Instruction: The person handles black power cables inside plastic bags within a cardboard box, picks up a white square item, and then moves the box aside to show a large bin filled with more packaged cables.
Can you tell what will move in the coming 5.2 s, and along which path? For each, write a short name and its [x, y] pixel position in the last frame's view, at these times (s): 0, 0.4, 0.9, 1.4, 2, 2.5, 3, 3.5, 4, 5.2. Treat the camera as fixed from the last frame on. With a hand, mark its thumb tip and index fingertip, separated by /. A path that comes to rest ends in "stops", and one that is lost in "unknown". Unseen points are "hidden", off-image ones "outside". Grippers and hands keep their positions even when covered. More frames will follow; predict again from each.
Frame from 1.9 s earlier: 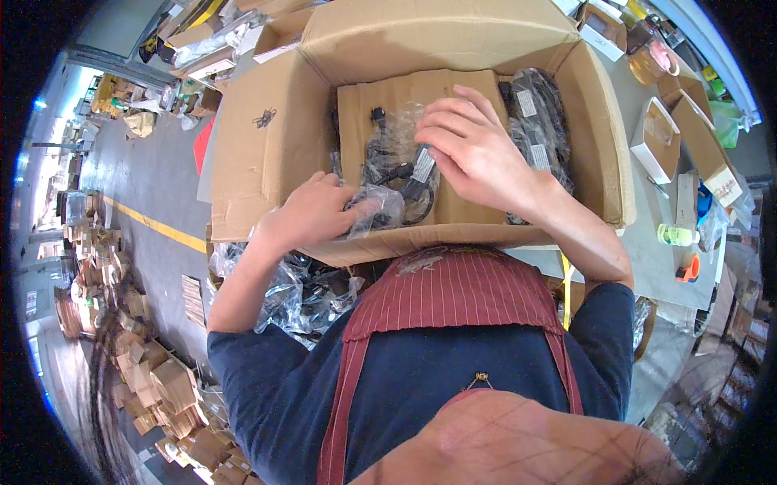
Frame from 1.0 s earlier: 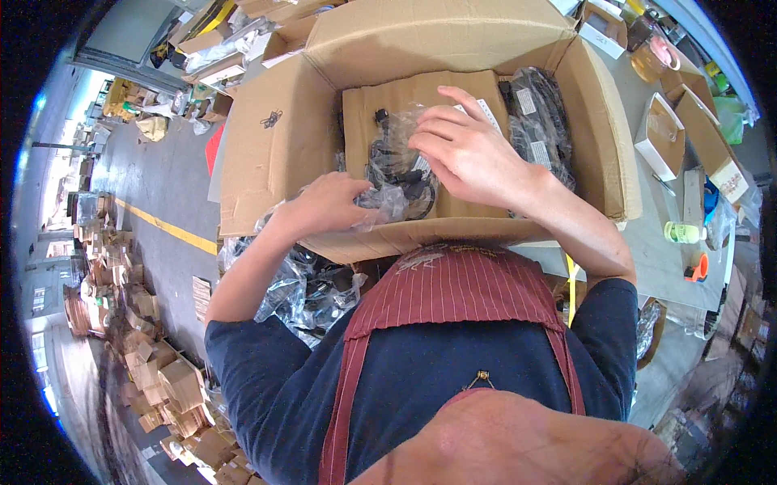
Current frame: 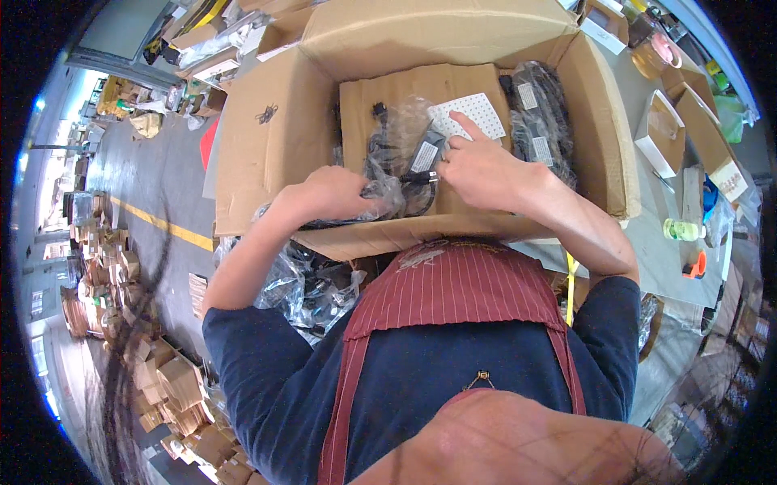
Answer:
left hand: [385, 205]/[352, 199] [383, 202]/[349, 197] [381, 218]/[366, 193] [369, 199]/[365, 164] [378, 210]/[373, 180] [377, 206]/[373, 173] [376, 201]/[374, 167] [384, 201]/[373, 165] [383, 198]/[378, 158] [374, 187]/[371, 143]
right hand: [459, 175]/[457, 172] [454, 173]/[455, 169] [454, 174]/[450, 171] [451, 169]/[436, 157] [453, 173]/[442, 169] [451, 174]/[440, 167] [452, 172]/[440, 163] [450, 162]/[434, 150] [443, 153]/[435, 136] [441, 138]/[429, 120]

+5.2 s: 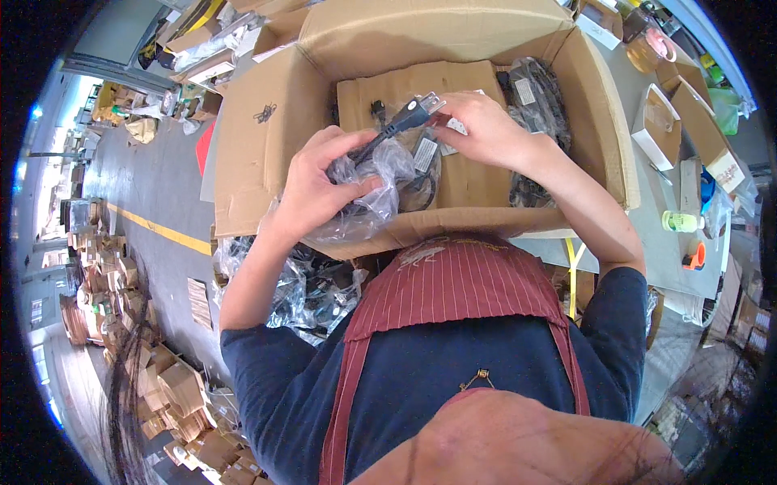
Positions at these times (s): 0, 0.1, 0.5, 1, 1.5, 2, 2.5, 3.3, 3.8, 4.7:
black power adapter and cable in clear bag: [364, 194] [364, 196] [367, 191] [368, 189] [173, 266] [193, 366] [257, 277] hidden hidden hidden
white sticker sheet: [454, 131] [454, 131] [454, 131] [454, 131] [454, 131] [454, 131] [454, 131] [454, 131] [466, 122] [415, 69]
left hand: [376, 183]/[372, 140] [380, 186]/[376, 142] [389, 190]/[387, 145] [386, 183]/[394, 146] [171, 235]/[149, 220] [175, 358]/[161, 355] [280, 254]/[273, 262] [401, 142]/[386, 134] [434, 151]/[440, 120] [414, 69]/[403, 42]
right hand: [441, 134]/[429, 116] [435, 137]/[420, 117] [430, 145]/[419, 127] [435, 118]/[424, 122] [436, 128]/[426, 128] [432, 152]/[423, 154] [437, 149]/[425, 142] [470, 84]/[465, 82] [486, 110]/[487, 106] [484, 59]/[471, 47]

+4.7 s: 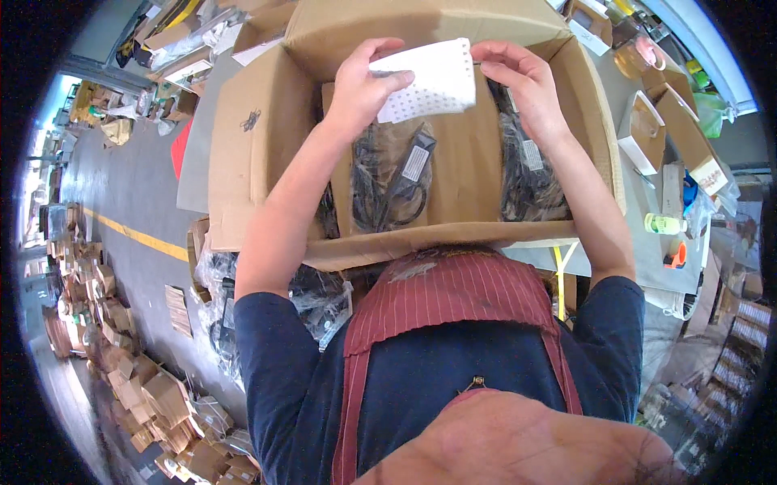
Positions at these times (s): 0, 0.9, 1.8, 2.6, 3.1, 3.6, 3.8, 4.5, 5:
black power adapter and cable in clear bag: [392, 176] [392, 176] [392, 176] [392, 176] [394, 179] [391, 182] [387, 168] [418, 123] [449, 117]
white sticker sheet: [425, 80] [430, 69] [444, 99] [461, 87] [465, 82] [464, 90] [472, 83] [469, 95] [499, 94]
left hand: [411, 75]/[400, 45] [404, 64]/[406, 47] [424, 88]/[417, 66] [423, 150]/[412, 109] [408, 132]/[410, 108] [430, 162]/[409, 134] [416, 136]/[402, 106] [418, 93]/[404, 75] [429, 78]/[408, 62]
right hand: [485, 68]/[472, 54] [482, 68]/[480, 55] [475, 77]/[472, 50] [491, 68]/[488, 35] [498, 66]/[492, 37] [495, 73]/[488, 41] [501, 67]/[495, 34] [486, 70]/[488, 33] [442, 100]/[461, 40]

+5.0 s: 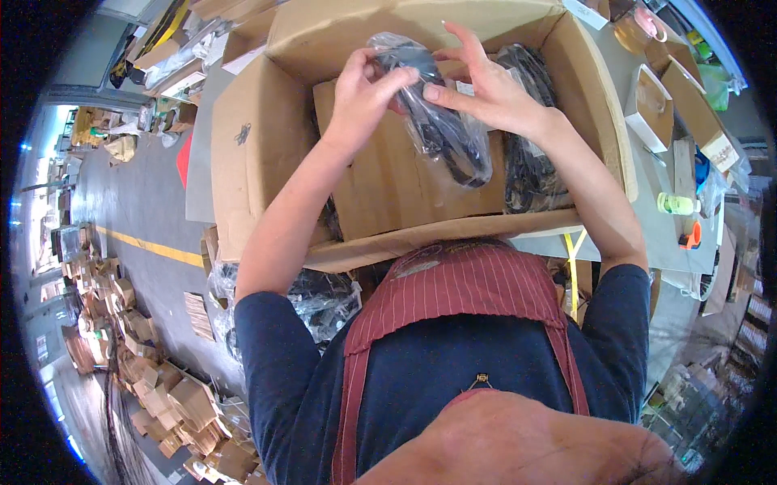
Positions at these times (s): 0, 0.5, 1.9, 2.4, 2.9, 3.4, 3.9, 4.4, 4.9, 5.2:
black power adapter and cable in clear bag: [437, 112] [422, 127] [461, 164] [461, 164] [461, 164] [461, 162] [460, 164] [456, 166] [459, 168] [436, 167]
left hand: [414, 72]/[392, 56] [420, 113]/[414, 83] [356, 131]/[330, 110] [353, 121]/[329, 88] [456, 117]/[448, 103] [473, 176]/[459, 184] [478, 187]/[463, 184] [436, 137]/[440, 133] [444, 146]/[452, 141] [420, 149]/[428, 139]
right hand: [430, 93]/[444, 27] [439, 97]/[437, 46] [452, 78]/[448, 29] [458, 72]/[452, 18] [462, 63]/[468, 5] [461, 93]/[443, 56] [464, 119]/[446, 77] [462, 108]/[444, 56] [465, 88]/[449, 41] [487, 64]/[471, 21]

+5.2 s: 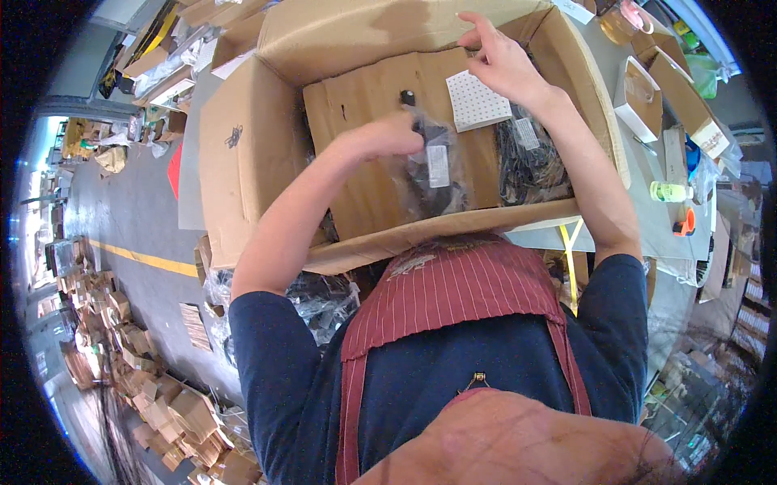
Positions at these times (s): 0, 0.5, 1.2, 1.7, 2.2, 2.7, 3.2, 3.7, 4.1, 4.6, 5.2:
black power adapter and cable in clear bag: [430, 164] [365, 153] [359, 150] [362, 154] [363, 148] [363, 148] [331, 130] stops
white sticker sheet: [478, 99] [478, 99] [478, 99] [478, 99] [478, 99] [478, 99] [478, 99] [479, 85] [438, 83] [451, 80] [451, 80]
black power adapter and cable in clear bag: [531, 155] [531, 155] [531, 155] [531, 155] [531, 155] [531, 155] [531, 155] [531, 155] [531, 155] [535, 152] [551, 153]
left hand: [412, 146]/[420, 137] [360, 111]/[353, 91] [410, 144]/[398, 130] [329, 117]/[312, 109] [323, 98]/[327, 89] [337, 90]/[328, 69] [435, 159]/[464, 136] [445, 135]/[456, 111] [415, 144]/[407, 119] [507, 92]/[502, 93] [459, 66]/[462, 71]
right hand: [476, 60]/[460, 18] [485, 46]/[482, 3] [478, 53]/[466, 5] [470, 53]/outside [466, 55]/[443, 12] [489, 33]/outside [526, 18]/outside [514, 11]/outside outside outside [467, 35]/outside

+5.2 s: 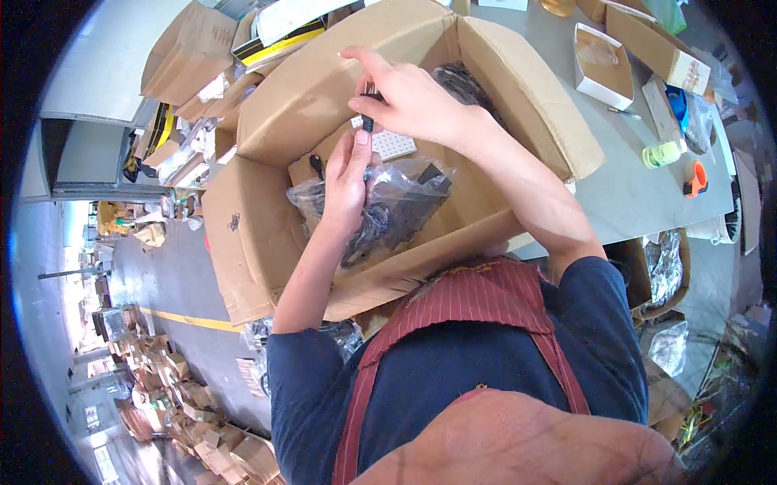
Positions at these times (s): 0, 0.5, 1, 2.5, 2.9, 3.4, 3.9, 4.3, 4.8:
white sticker sheet: [388, 141] [388, 141] [388, 141] [388, 141] [388, 141] [388, 141] [388, 141] [388, 141] [373, 145]
black power adapter and cable in clear bag: [395, 200] [340, 200] [337, 197] [336, 201] [348, 200] [346, 201] [293, 233] [212, 330] [297, 357]
left hand: [364, 131]/[379, 129] [355, 134]/[358, 112] [361, 135]/[359, 109] [364, 137]/[362, 115] [369, 138]/[364, 114] [369, 139]/[366, 114] [242, 155]/[260, 120] [120, 373]/[110, 336] [270, 349]/[257, 353]
right hand: [361, 101]/[351, 57] [362, 99]/[361, 93] [371, 97]/[369, 90] [375, 96]/[372, 91] [380, 99]/[376, 94] [395, 71]/[401, 72] [389, 91]/[391, 89] [373, 133]/[375, 130] [373, 146]/[364, 131]

